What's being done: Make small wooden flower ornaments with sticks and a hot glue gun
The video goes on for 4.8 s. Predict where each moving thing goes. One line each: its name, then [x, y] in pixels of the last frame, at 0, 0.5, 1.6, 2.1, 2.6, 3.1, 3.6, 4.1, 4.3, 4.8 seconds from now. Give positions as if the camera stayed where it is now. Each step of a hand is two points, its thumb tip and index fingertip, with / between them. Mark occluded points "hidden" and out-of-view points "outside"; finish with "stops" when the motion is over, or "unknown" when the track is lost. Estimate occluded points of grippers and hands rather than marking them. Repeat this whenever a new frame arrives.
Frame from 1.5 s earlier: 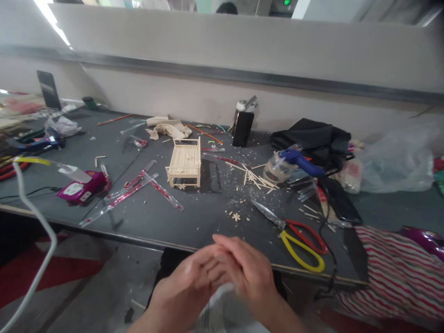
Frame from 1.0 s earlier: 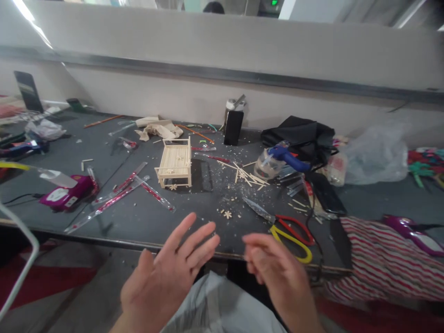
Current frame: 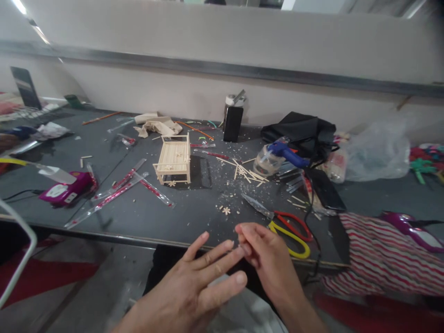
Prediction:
small wooden flower: [172, 183] [172, 183] hidden hidden [172, 183] [179, 190] [203, 215] [206, 217] [210, 224] [219, 231]
clear and red plastic wrapper: [155, 191] [155, 191] [155, 191] [155, 191] [155, 191] [155, 191] [155, 191] [210, 233] [180, 212] [180, 212]
left hand: [218, 301]/[250, 282] [214, 308]/[256, 290] [173, 183]/[171, 184] [171, 184]/[172, 183] [170, 184]/[174, 185] [178, 190]/[177, 192] [201, 213]/[200, 215] [205, 215]/[204, 209] [210, 221]/[211, 218] [219, 234]/[218, 234]
right hand: [242, 227]/[235, 234] [250, 229]/[245, 241] unknown

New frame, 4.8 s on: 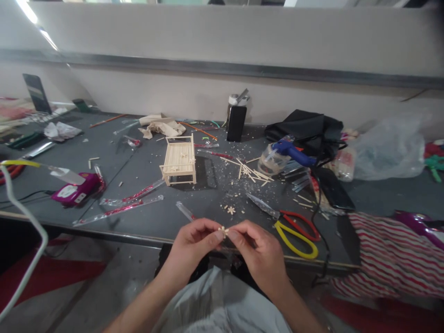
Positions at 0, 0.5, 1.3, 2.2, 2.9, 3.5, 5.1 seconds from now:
small wooden flower: [225, 230] [225, 229] [233, 225] [236, 235] [226, 228] [222, 224] [214, 237]
red and yellow scissors: [284, 222] [284, 222] [284, 222] [284, 222] [282, 221] [281, 220] [316, 155]
left hand: [225, 234]/[223, 234] [227, 230]/[226, 235] [232, 226]/[233, 227] [243, 237]/[240, 243] [227, 230]/[227, 233] [224, 228]/[218, 228] [216, 238]/[214, 242]
right hand: [231, 229]/[231, 241] [247, 238]/[242, 238] [237, 234]/[234, 245] [242, 232]/[238, 237] [295, 235]/[285, 219] [287, 231]/[282, 210] [299, 158]/[320, 147]

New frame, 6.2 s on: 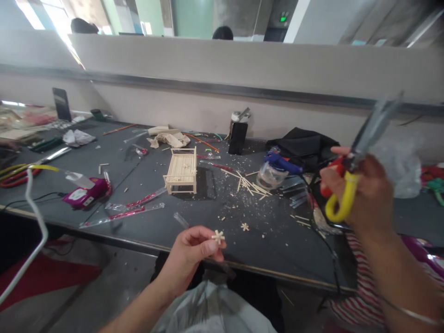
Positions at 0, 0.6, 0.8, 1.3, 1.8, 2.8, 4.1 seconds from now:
red and yellow scissors: [350, 166] [262, 272] [263, 274] [262, 278] [265, 280] [278, 277] [265, 276]
left hand: [221, 243]/[218, 243] [224, 242]/[219, 238] [224, 242]/[218, 238] [227, 243]/[220, 241] [227, 245]/[220, 242] [222, 239]/[222, 232] [220, 245]/[218, 227]
right hand: [321, 169]/[329, 152] [266, 273]/[257, 245] [272, 277]/[258, 248] [272, 286]/[256, 257] [275, 288]/[259, 261] [267, 281]/[262, 263] [290, 290]/[260, 257]

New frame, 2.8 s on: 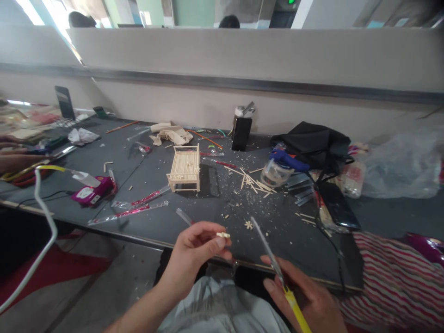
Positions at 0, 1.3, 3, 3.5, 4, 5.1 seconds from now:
small wooden flower: [223, 235] [221, 239] [231, 218] [234, 203] [221, 201] [221, 201]
red and yellow scissors: [281, 277] [264, 275] hidden [313, 253] [296, 233] [280, 232]
left hand: [225, 239]/[225, 232] [223, 245]/[221, 227] [234, 218]/[234, 215] [235, 202]/[241, 202] [237, 244]/[240, 233] [200, 214]/[209, 209]
right hand: [269, 280]/[265, 262] [293, 289]/[263, 256] unknown

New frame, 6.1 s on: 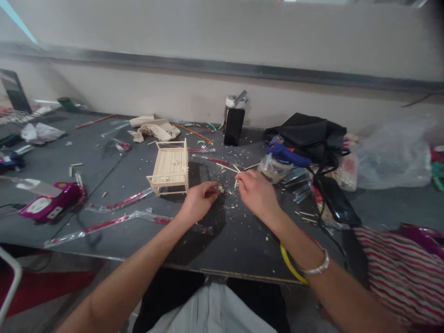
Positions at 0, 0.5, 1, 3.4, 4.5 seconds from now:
small wooden flower: [221, 189] [213, 202] [213, 202] [213, 202] [211, 195]
clear and red plastic wrapper: [165, 220] [136, 275] hidden hidden hidden
long clear and red plastic wrapper: [99, 227] [99, 227] [75, 250] hidden hidden
clear and red plastic wrapper: [123, 203] [123, 203] [101, 220] hidden hidden
left hand: [215, 194]/[220, 186] [156, 298]/[175, 279] [131, 287]/[116, 258] [172, 251]/[180, 215] [210, 197]/[214, 184]
right hand: [239, 181]/[232, 178] [204, 230]/[205, 205] [107, 242]/[115, 211] [236, 214]/[239, 194] [168, 323]/[158, 279]

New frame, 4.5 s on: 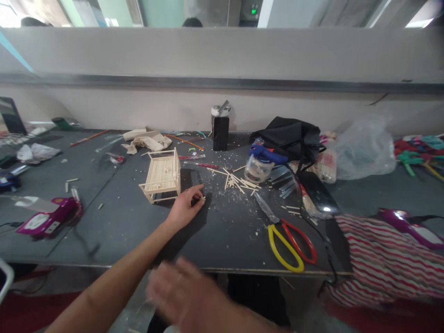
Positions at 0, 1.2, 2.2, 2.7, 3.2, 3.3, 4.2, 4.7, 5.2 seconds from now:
small wooden flower: hidden hidden hidden hidden hidden hidden [163, 162] [197, 203] [219, 235]
miniature wooden stick bed: [162, 177] [162, 177] [162, 177] [162, 177] [162, 177] [162, 177] [169, 174] stops
left hand: [202, 199]/[205, 186] [139, 169]/[137, 177] [164, 169]/[166, 170] [164, 169]/[167, 172] [164, 170]/[168, 173] [163, 170]/[167, 174] [161, 162]/[165, 160] [193, 204]/[193, 202] [168, 168]/[173, 168]
right hand: [166, 316]/[155, 277] [213, 216]/[223, 235] [172, 176]/[176, 174] [174, 175]/[178, 172] [211, 179]/[212, 181] [196, 180]/[197, 179] [186, 179]/[187, 182] [199, 203]/[198, 206] [222, 232]/[220, 237]

